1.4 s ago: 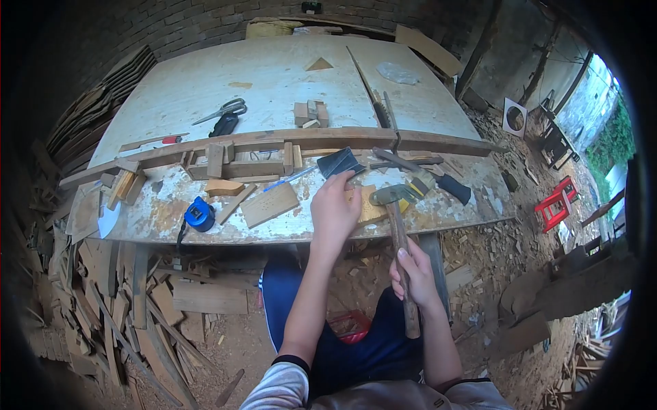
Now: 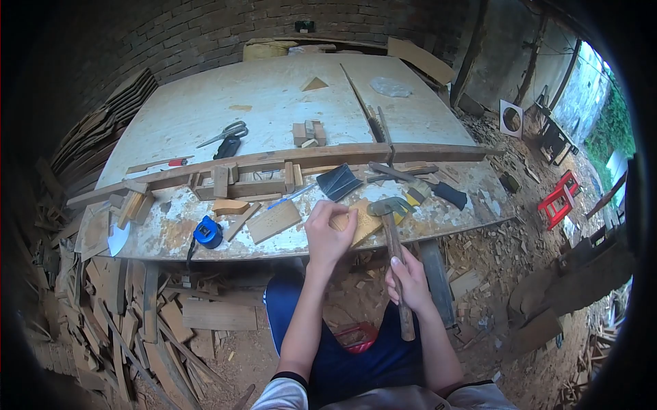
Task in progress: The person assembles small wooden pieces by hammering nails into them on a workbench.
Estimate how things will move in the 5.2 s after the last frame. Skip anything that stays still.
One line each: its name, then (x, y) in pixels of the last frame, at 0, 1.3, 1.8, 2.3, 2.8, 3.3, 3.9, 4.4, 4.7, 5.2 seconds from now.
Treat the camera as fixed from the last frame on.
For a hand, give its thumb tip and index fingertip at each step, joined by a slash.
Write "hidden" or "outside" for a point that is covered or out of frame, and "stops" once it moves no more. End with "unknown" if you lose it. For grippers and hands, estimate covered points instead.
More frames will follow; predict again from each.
left hand: (352, 212)/(345, 211) (360, 218)/(357, 210) (349, 213)/(349, 204) (353, 221)/(356, 213) (353, 221)/(356, 213) (354, 225)/(358, 215) (354, 225)/(344, 191) (354, 226)/(344, 193) (355, 224)/(341, 187) (365, 234)/(337, 184)

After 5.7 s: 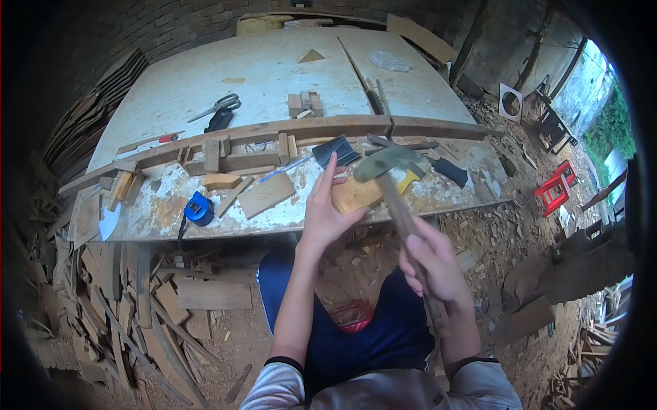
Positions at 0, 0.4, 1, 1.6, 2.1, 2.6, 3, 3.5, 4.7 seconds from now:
claw hammer with wooden handle: (401, 215) (407, 218) (400, 219) (398, 221) (396, 222) stops
left hand: (366, 208)/(334, 151) (366, 211)/(333, 151) (365, 210)/(333, 151) (361, 193)/(350, 167) (357, 184)/(354, 159) (348, 182)/(351, 155) (351, 183)/(353, 165) (356, 200)/(352, 199) (346, 184)/(344, 178)
right hand: (408, 236)/(393, 215) (410, 250)/(396, 215) (406, 241)/(396, 217) (399, 237)/(391, 222) (393, 240)/(388, 224) (393, 241)/(388, 224) stops

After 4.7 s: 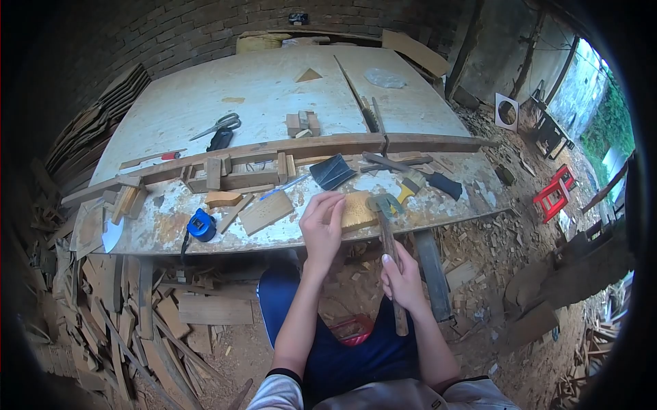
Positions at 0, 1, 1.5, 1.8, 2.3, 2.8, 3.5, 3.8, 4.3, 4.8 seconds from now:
small metal nail: (345, 197) (347, 197) (353, 199) (346, 197) (351, 203) (357, 207) (358, 209) (361, 211) (356, 213) (353, 212)
left hand: (341, 201)/(340, 195) (339, 203)/(343, 195) (344, 206)/(349, 198) (340, 204)/(344, 195) (345, 207)/(346, 202) (350, 211)/(354, 207) (351, 212)/(354, 209) (353, 214)/(355, 208) (352, 215)/(351, 189) (350, 216)/(345, 185)

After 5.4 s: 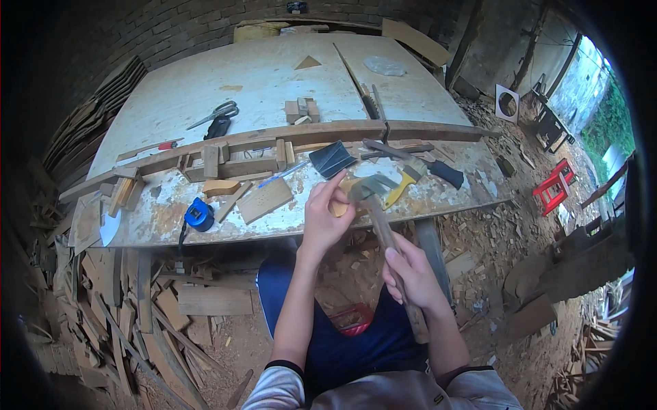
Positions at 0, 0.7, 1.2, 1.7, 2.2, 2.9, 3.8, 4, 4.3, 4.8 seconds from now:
claw hammer with wooden handle: (383, 229) (396, 223) (392, 220) (388, 229) (387, 227) (387, 228) (388, 228) (391, 226) (395, 222) (390, 224)
left hand: (352, 205)/(345, 171) (362, 214)/(336, 156) (361, 206)/(340, 170) (349, 197)/(339, 198) (353, 190)/(347, 190) (350, 198)/(352, 190) (353, 200)/(355, 192) (352, 201)/(354, 191) (351, 202)/(344, 173) (350, 202)/(342, 171)
right hand: (386, 251)/(376, 231) (400, 242)/(384, 223) (394, 241)/(386, 218) (387, 247)/(381, 228) (384, 249)/(380, 230) (385, 249)/(380, 230) (385, 249)/(380, 231) (390, 245)/(384, 227) (396, 248)/(385, 226) (391, 247)/(380, 227)

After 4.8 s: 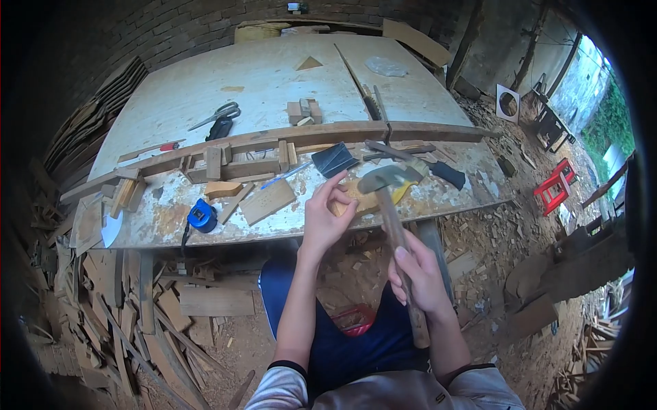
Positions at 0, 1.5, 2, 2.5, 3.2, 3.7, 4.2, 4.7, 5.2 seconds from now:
claw hammer with wooden handle: (393, 225) (397, 219) (404, 214) (390, 229) stops
right hand: (394, 249)/(383, 229) (410, 238)/(388, 226) (406, 236)/(394, 216) (390, 247)/(382, 231) stops

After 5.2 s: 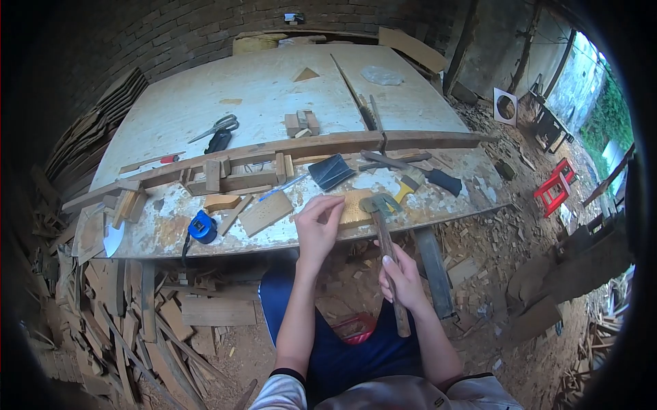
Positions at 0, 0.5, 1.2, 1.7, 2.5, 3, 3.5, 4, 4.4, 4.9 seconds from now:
claw hammer with wooden handle: (385, 239) (385, 240) (385, 240) (384, 239) (378, 237) (377, 237) (374, 237) (393, 226) (399, 225) (381, 235)
left hand: (341, 206)/(341, 198) (345, 209)/(347, 203) (345, 209)/(346, 204) (347, 211)/(348, 207) (344, 212)/(338, 190) (344, 211)/(338, 190) (344, 211)/(336, 189) (351, 217)/(323, 174) (358, 222)/(321, 169) (358, 224)/(323, 169)

